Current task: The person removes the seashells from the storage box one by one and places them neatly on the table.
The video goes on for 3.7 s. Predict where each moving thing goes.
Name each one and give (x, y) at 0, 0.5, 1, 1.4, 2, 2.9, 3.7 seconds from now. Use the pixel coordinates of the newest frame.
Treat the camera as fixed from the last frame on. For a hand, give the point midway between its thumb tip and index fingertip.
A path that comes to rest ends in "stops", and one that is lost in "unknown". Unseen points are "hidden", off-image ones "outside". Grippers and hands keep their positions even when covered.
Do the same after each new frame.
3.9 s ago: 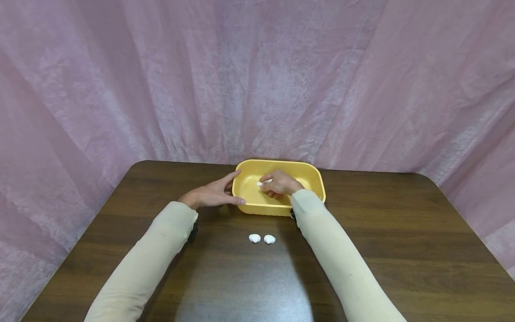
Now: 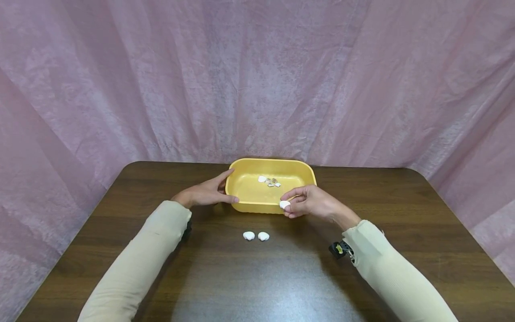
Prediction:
white seashell: (284, 204) (285, 216) (284, 223) (282, 227) (281, 232) (278, 236) (278, 236)
right hand: (281, 205) (281, 217) (280, 223) (279, 227) (278, 233) stops

